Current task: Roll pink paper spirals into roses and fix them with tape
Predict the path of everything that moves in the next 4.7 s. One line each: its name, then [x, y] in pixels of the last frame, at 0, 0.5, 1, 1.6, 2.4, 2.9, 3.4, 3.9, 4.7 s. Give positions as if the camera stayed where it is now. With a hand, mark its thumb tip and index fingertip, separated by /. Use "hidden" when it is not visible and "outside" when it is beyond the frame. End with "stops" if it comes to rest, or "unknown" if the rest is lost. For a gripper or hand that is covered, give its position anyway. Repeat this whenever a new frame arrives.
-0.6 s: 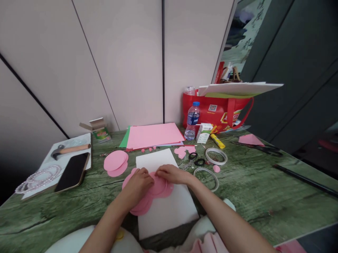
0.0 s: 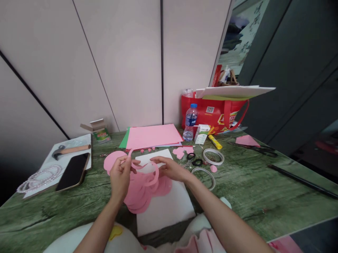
pink paper spiral: [151, 179] [146, 170] [159, 195] [158, 198] stops
left hand: [132, 158]/[132, 159] [140, 161]/[140, 164] [152, 171]/[151, 171] [148, 169]/[148, 173] stops
right hand: [161, 174]/[151, 163] [158, 164]/[154, 165] [156, 162]/[157, 166] [153, 170]/[150, 170] [153, 171]/[150, 171] [154, 170]/[150, 171] [154, 170]/[150, 171] [153, 171]/[150, 171] [153, 173]/[151, 173]

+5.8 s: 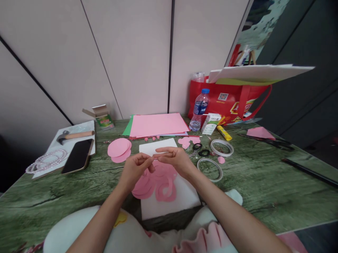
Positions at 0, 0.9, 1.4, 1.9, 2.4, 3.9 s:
left hand: [154, 158]/[153, 163] [154, 159]/[154, 162] [155, 159]/[155, 163] [156, 160]/[157, 166] [157, 163]/[159, 171] [162, 166]/[158, 176]
right hand: [159, 160]/[156, 150] [159, 159]/[158, 150] [158, 161]/[158, 151] [157, 165]/[159, 156] [157, 169]/[161, 160] [153, 178]/[154, 160]

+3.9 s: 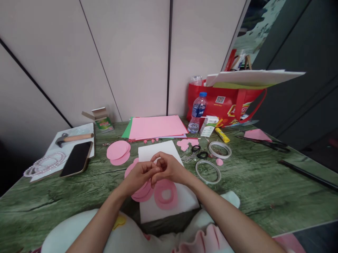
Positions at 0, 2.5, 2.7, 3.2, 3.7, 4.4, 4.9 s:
left hand: [161, 168]/[157, 178] [154, 163]/[155, 169] [153, 162]/[155, 170] [154, 164]/[155, 170] [156, 162]/[157, 171] [157, 164]/[157, 172] [155, 162]/[156, 169]

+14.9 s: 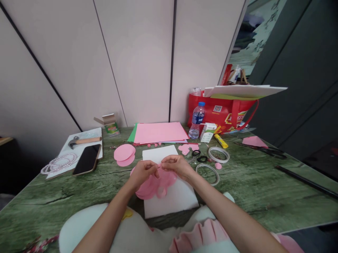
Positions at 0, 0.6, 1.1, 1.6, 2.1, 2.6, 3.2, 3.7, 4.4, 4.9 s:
pink paper spiral: [162, 184] [161, 184] [161, 184] [161, 184] [159, 157] [164, 158] [162, 160] [160, 168] stops
left hand: [160, 167]/[160, 172] [159, 166]/[160, 172] [159, 167]/[160, 173] [159, 166]/[160, 172] [151, 159]/[155, 154] [146, 177]/[148, 158] [157, 167]/[152, 150] [159, 163]/[161, 170] stops
right hand: [163, 165]/[162, 162] [163, 165]/[161, 162] [164, 165]/[163, 162] [164, 165]/[162, 161] [170, 154]/[172, 153] [172, 152]/[175, 152] [169, 154]/[170, 153] [166, 158]/[165, 155] [165, 160]/[165, 156] [164, 159]/[162, 155]

